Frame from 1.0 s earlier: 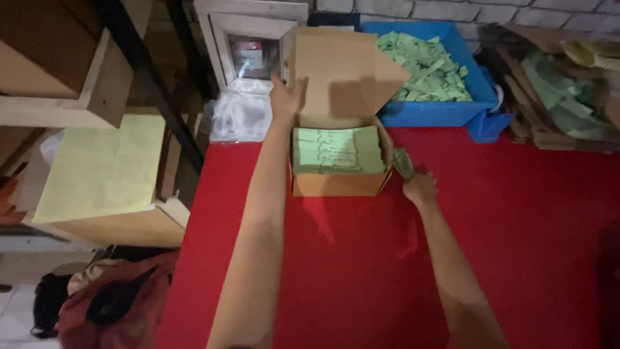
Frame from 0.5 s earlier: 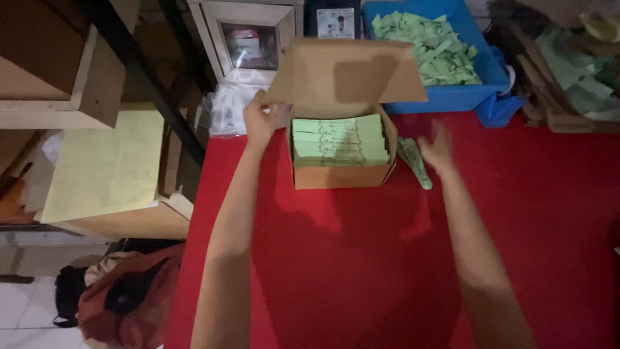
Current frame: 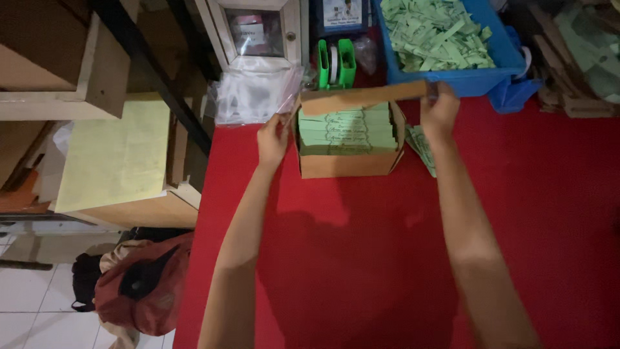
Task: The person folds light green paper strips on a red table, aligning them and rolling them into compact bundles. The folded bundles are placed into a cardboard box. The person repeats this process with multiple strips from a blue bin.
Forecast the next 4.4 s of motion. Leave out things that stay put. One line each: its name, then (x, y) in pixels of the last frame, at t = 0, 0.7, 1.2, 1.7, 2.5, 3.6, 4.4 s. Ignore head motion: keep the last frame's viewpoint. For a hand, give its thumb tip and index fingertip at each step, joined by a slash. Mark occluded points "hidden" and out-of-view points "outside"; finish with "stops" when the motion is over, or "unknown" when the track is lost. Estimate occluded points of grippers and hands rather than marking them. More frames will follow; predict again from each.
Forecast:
brown cardboard box: (349, 136) (353, 134) (351, 139) (346, 138) (350, 138) (458, 42) (442, 22)
left hand: (286, 128)/(286, 123) (287, 120)/(307, 120) (305, 119)/(308, 130) (309, 137)/(307, 139) (313, 136)/(307, 135) (421, 20)/(395, 34) (410, 1)/(404, 11)
right hand: (426, 94)/(427, 87) (418, 122)/(414, 121) (395, 118)/(402, 120) (372, 139)/(383, 136) (371, 138)/(390, 130) (516, 51)/(513, 55) (485, 5)/(487, 15)

